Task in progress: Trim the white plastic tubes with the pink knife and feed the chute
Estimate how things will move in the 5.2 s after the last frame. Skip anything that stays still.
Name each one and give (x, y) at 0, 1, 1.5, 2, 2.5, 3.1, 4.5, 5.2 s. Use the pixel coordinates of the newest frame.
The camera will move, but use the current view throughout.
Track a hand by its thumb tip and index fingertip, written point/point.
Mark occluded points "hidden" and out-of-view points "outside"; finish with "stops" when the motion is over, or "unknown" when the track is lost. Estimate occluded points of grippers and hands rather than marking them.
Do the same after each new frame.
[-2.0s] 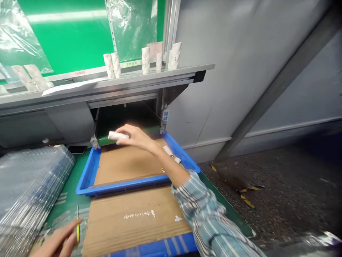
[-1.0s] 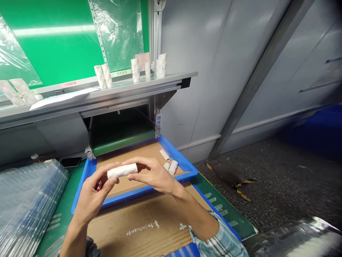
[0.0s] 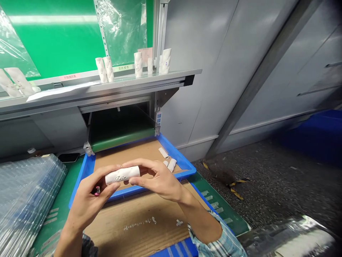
white plastic tube: (122, 175) (126, 176) (126, 175) (127, 171) (127, 177) (129, 178) (123, 175) (123, 176)
pink utility knife: (97, 191) (98, 201) (98, 200) (82, 204) (67, 208) (67, 207) (99, 190) (99, 191)
left hand: (116, 181)/(117, 168) (114, 184)/(123, 173) (116, 184)/(121, 174) (105, 180)/(109, 162) (120, 183)/(116, 170) (121, 184)/(117, 170) (117, 182)/(116, 171) (117, 184)/(116, 171)
right hand: (127, 184)/(122, 167) (139, 175)/(124, 169) (138, 174)/(123, 167) (132, 176)/(127, 165) (132, 181)/(123, 174) (131, 182)/(123, 174) (129, 184)/(124, 159) (128, 185)/(125, 159)

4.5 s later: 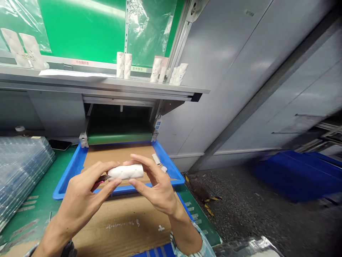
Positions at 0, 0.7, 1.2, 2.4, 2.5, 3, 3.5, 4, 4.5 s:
white plastic tube: (126, 172) (126, 173) (121, 174) (122, 179) (123, 179) (125, 179) (121, 178) (120, 185) (120, 186)
pink utility knife: (99, 183) (99, 184) (106, 183) (58, 200) (59, 200) (65, 201) (109, 182) (58, 195) (54, 198)
left hand: (118, 178)/(118, 167) (118, 179)/(117, 167) (122, 179)/(118, 170) (120, 184)/(109, 192) (119, 186)/(109, 192) (122, 188)/(113, 195) (121, 188)/(112, 186) (122, 192)/(108, 188) (121, 190)/(106, 193)
right hand: (130, 182)/(130, 156) (129, 183)/(130, 156) (122, 182)/(120, 169) (125, 181)/(121, 174) (126, 182)/(122, 173) (126, 180)/(125, 172) (121, 188)/(117, 167) (126, 190)/(112, 178) (127, 188)/(113, 177)

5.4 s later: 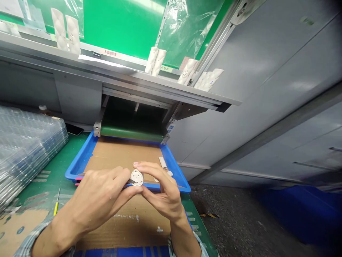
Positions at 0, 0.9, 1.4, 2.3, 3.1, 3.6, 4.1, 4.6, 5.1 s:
left hand: (137, 183)/(123, 187) (140, 182)/(122, 184) (140, 185)/(124, 187) (129, 177)/(139, 158) (129, 178)/(140, 167) (127, 176)/(139, 166) (129, 176)/(135, 165) (127, 178)/(137, 166) (128, 177)/(137, 167)
right hand: (138, 183)/(137, 170) (139, 178)/(143, 169) (140, 178)/(145, 170) (140, 176)/(144, 167) stops

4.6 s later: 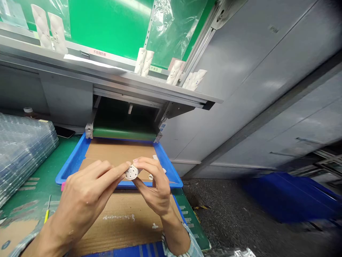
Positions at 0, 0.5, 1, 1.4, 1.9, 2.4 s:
pink utility knife: (64, 187) (64, 186) (57, 190) (54, 200) (91, 190) (120, 181)
left hand: (119, 178)/(129, 166) (120, 177)/(129, 166) (117, 176)/(125, 164) (114, 179)/(121, 168) (119, 179)/(123, 171) (125, 181)/(131, 168)
right hand: (134, 174)/(134, 165) (132, 175)/(134, 166) (134, 172)/(132, 165) (136, 170)/(131, 166) (136, 170)/(132, 168) (129, 180)/(133, 168)

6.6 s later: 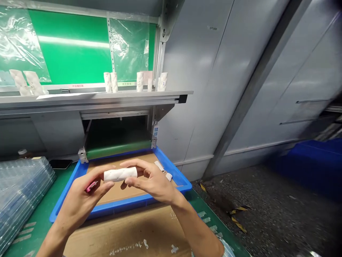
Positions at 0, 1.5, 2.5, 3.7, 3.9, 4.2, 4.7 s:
white plastic tube: (121, 174) (119, 178) (118, 180) (118, 179) (117, 180) (117, 180) (115, 182)
pink utility knife: (92, 186) (88, 197) (89, 197) (89, 197) (90, 197) (90, 196) (100, 197)
left hand: (111, 182)/(112, 169) (112, 186)/(112, 173) (113, 186)/(114, 177) (111, 186)/(113, 171) (111, 186)/(113, 173) (111, 187)/(113, 175) (114, 184)/(108, 182)
right hand: (123, 181)/(120, 169) (126, 186)/(121, 170) (125, 187)/(120, 172) (124, 188)/(120, 170) (124, 189)/(120, 170) (124, 190)/(120, 173) (117, 190)/(116, 176)

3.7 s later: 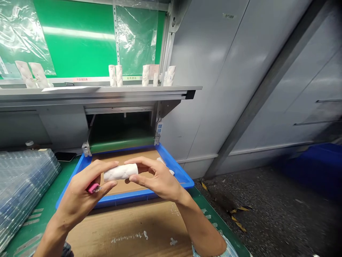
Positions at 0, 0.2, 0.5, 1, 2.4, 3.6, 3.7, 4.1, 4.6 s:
white plastic tube: (121, 173) (120, 173) (120, 173) (118, 175) (121, 178) (123, 178) (122, 176) (119, 181) (118, 183)
pink utility knife: (93, 188) (94, 188) (93, 188) (103, 189) (60, 202) (70, 203) (111, 186) (107, 182) (107, 183)
left hand: (114, 179)/(116, 165) (114, 179)/(116, 167) (114, 180)/(116, 169) (117, 178)/(111, 175) (120, 183)/(108, 191) (121, 186)/(114, 194) (120, 185)/(112, 193) (120, 186)/(109, 185) (121, 185)/(106, 188)
right hand: (127, 181)/(123, 164) (127, 183)/(123, 165) (127, 183)/(123, 167) (120, 183)/(119, 170) (122, 181)/(118, 171) (123, 177)/(122, 171) (123, 179)/(120, 169) (119, 188)/(110, 171) (121, 188)/(111, 176)

